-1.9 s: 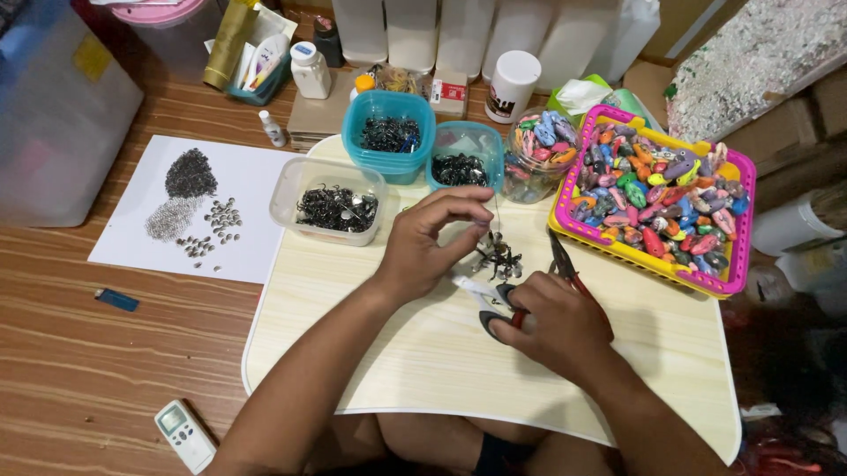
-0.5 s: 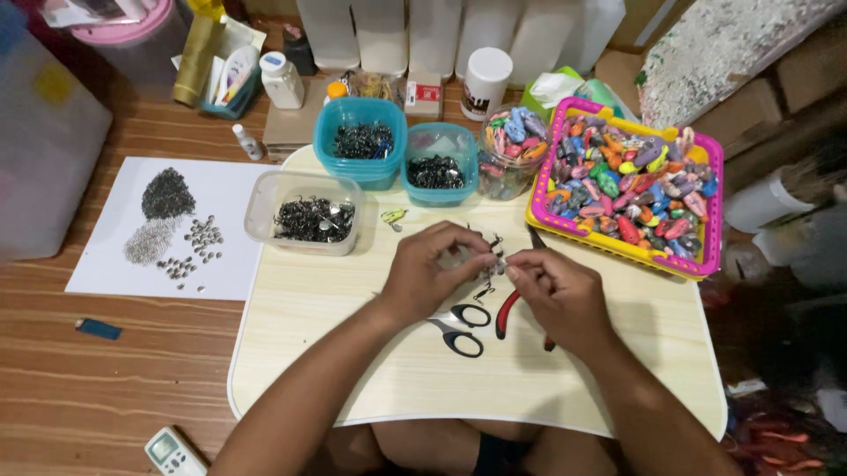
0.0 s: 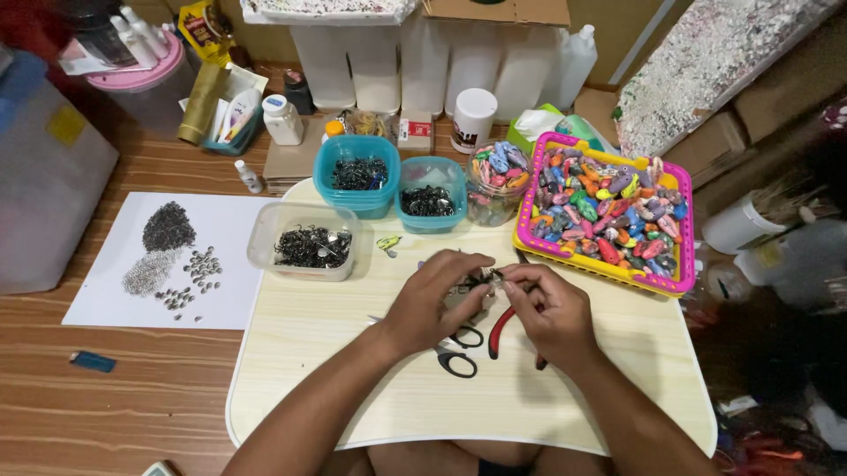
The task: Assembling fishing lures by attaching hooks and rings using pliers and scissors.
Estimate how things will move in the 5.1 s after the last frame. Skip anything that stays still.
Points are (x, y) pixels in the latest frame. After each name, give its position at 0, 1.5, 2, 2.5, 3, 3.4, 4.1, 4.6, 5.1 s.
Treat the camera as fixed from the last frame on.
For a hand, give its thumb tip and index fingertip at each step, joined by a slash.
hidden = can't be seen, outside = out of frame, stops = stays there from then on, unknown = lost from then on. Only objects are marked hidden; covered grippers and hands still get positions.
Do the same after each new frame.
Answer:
red-handled long-nose pliers: (525, 263) (525, 263) (525, 263) (546, 275) (547, 277) (532, 285) (513, 290) (519, 296) (528, 307)
fishing hook with thin leader: (491, 279) (490, 310) (463, 266) (456, 251) (468, 256) (475, 262) (482, 275) (482, 281) (483, 283)
left hand: (485, 296)/(489, 260) (474, 317)/(478, 309) (453, 275)/(476, 262) (450, 264)/(459, 245) (460, 270)/(468, 247) (470, 280)/(482, 250) (475, 289)/(493, 262) (478, 297)/(497, 271) (471, 300)/(497, 276)
right hand: (509, 290)/(507, 282) (503, 312)/(495, 302) (552, 301)/(558, 296) (551, 315)/(563, 302) (559, 326)/(579, 303) (550, 314)/(544, 288) (536, 318)/(527, 296) (538, 324)/(525, 298) (532, 336)/(533, 326)

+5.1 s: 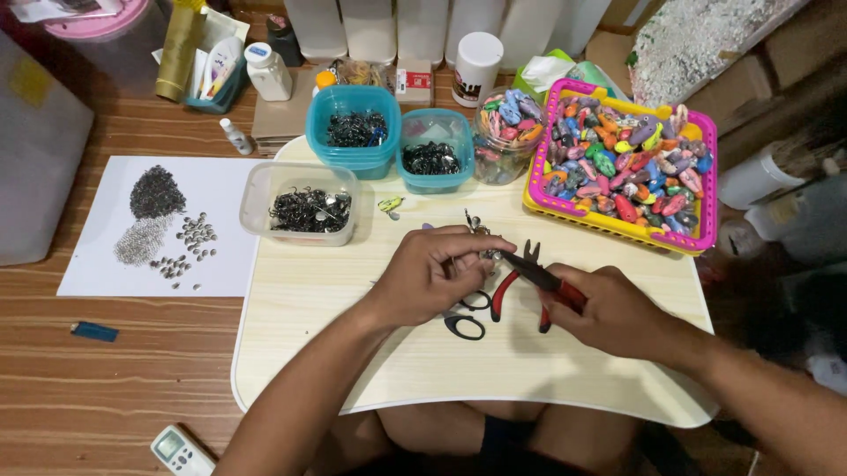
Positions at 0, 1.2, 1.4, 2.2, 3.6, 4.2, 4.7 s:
red-handled long-nose pliers: (553, 284) (539, 223) (532, 229) (544, 255) (542, 246) (536, 253) (520, 245)
fishing hook with thin leader: (494, 254) (487, 236) (480, 230) (470, 241) (462, 237) (459, 235) (471, 228)
left hand: (480, 273)/(509, 247) (487, 234)/(488, 233) (472, 220)/(472, 223) (466, 220)/(465, 229) (456, 217)/(455, 225) (455, 215)/(453, 221) (465, 214)/(465, 224)
right hand: (542, 307)/(543, 297) (499, 236)/(500, 237) (497, 241)/(496, 239) (547, 262)/(539, 230) (548, 248)/(556, 222) (539, 262)/(543, 235) (482, 242)/(485, 235)

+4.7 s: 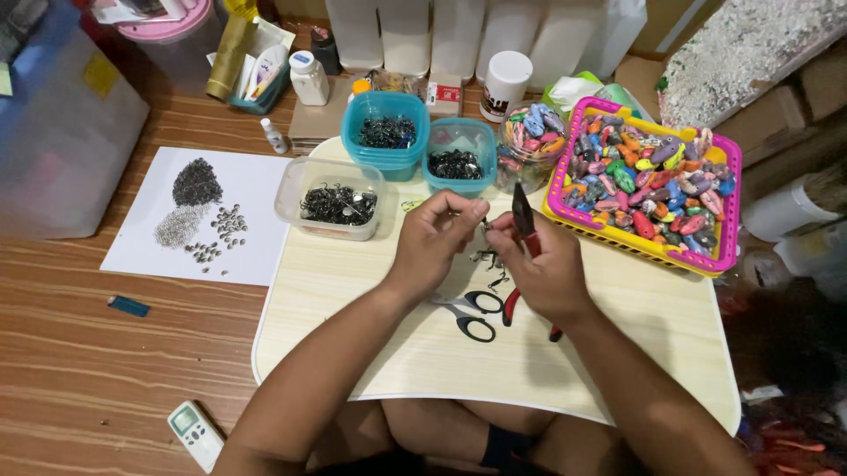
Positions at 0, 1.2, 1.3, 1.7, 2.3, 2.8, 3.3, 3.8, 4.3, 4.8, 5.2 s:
red-handled long-nose pliers: (527, 233) (559, 256) (559, 256) (558, 258) (552, 271) (549, 244) (526, 245) (526, 229) (529, 242) (532, 254) (532, 254)
fishing hook with thin leader: (484, 223) (497, 226) (498, 227) (499, 231) (496, 237) (470, 205) (466, 200) (486, 212) (505, 220) (508, 227) (546, 234)
left hand: (479, 209)/(479, 220) (489, 247)/(505, 214) (491, 245)/(510, 213) (495, 247)/(513, 219) (491, 250)/(512, 229) (468, 216)/(478, 194) (462, 214)/(473, 188) (482, 221)/(486, 201) (495, 210)/(494, 191) (494, 239)/(495, 210) (466, 240)/(443, 225)
right hand: (493, 237)/(497, 231) (548, 269)/(539, 247) (549, 272)/(540, 253) (546, 271)/(541, 255) (539, 289)/(538, 283) (553, 261)/(548, 225) (530, 268)/(527, 233) (524, 246)/(529, 210) (508, 236)/(523, 211) (533, 217)/(528, 210) (554, 215)/(555, 214)

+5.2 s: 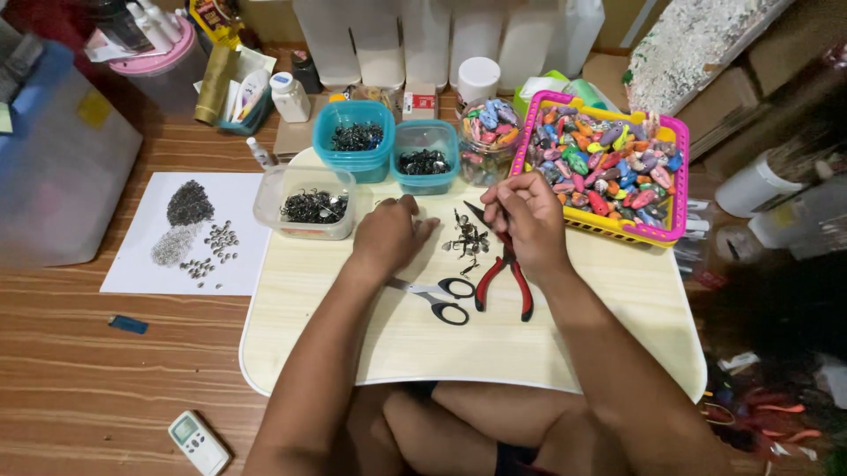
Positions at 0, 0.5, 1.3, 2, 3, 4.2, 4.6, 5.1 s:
purple lure body: hidden (450, 193) (447, 165) (466, 175) (476, 184) (480, 194) (482, 198) (482, 207)
fishing hook with thin leader: (500, 208) (476, 195) (487, 181) (476, 194) (485, 201) hidden hidden hidden
left hand: (434, 223)/(413, 211) (458, 202)/(453, 186) (430, 166)/(444, 146) (448, 174)/(466, 159) (457, 182)/(475, 170) (464, 190)/(480, 178) (465, 195)/(481, 184) (466, 203)/(474, 199)
right hand: (505, 190)/(507, 190) (490, 182)/(488, 184) (495, 194)/(495, 183) (480, 209)/(481, 193) (491, 209)/(490, 198) (492, 212)/(490, 200) (493, 215)/(493, 204) (488, 218)/(481, 204)

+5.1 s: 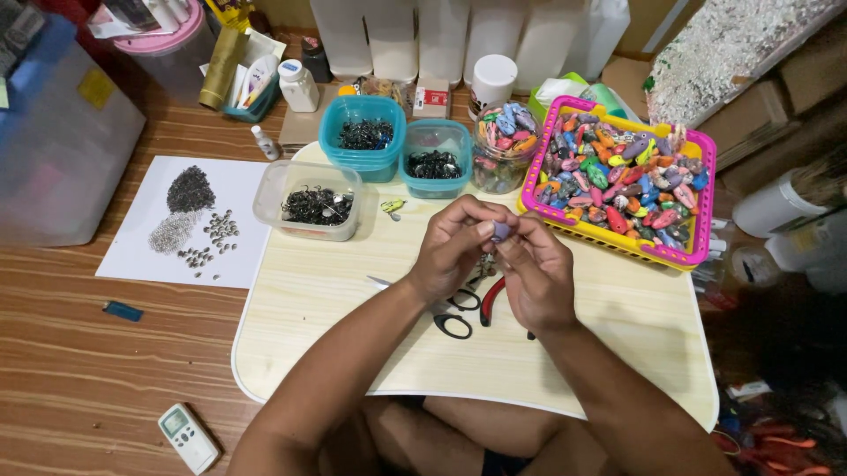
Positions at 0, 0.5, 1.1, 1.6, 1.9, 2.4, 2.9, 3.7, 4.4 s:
purple lure body: (502, 230) (502, 223) (479, 209) (489, 214) (466, 186) (491, 220) (481, 232) (488, 233) (481, 231)
left hand: (485, 225)/(494, 221) (486, 219)/(501, 209) (478, 219)/(479, 195) (490, 232)/(489, 201) (471, 195)/(460, 178) (497, 226)/(491, 204) (496, 235)/(490, 222) (492, 245)/(494, 223) (489, 241)/(486, 222)
right hand: (508, 243)/(501, 226) (509, 239)/(503, 225) (484, 253)/(482, 237) (486, 254)/(487, 240) (481, 248)/(478, 239) (517, 223)/(510, 207) (576, 200)/(575, 193) (506, 237)/(504, 211) (519, 231)/(511, 218)

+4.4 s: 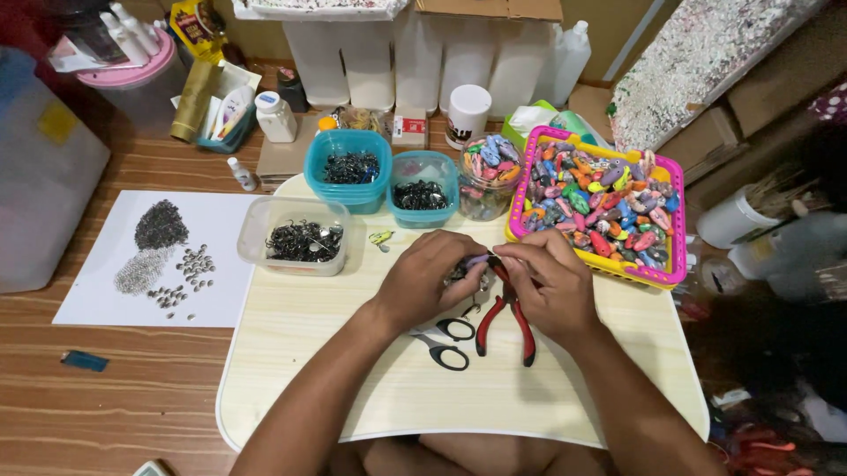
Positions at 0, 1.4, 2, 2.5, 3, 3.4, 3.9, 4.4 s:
purple lure body: (474, 262) (475, 265) (468, 270) (462, 262) (477, 259) (493, 242) (501, 245) (497, 249)
fishing hook with thin leader: hidden (447, 268) (442, 268) (453, 257) (463, 245) (472, 236) (483, 244) (483, 248)
left hand: (483, 271)/(479, 253) (482, 279)/(485, 257) (475, 280)/(477, 265) (470, 275)/(471, 257) (480, 270)/(481, 250) (464, 241)/(461, 223) (471, 256)/(474, 241) (475, 256)/(477, 246)
right hand: (511, 259)/(502, 247) (505, 271)/(508, 263) (503, 285)/(500, 276) (503, 272)/(507, 261) (493, 263)/(495, 251) (514, 249)/(518, 244) (505, 261)/(513, 237) (502, 262)/(505, 240)

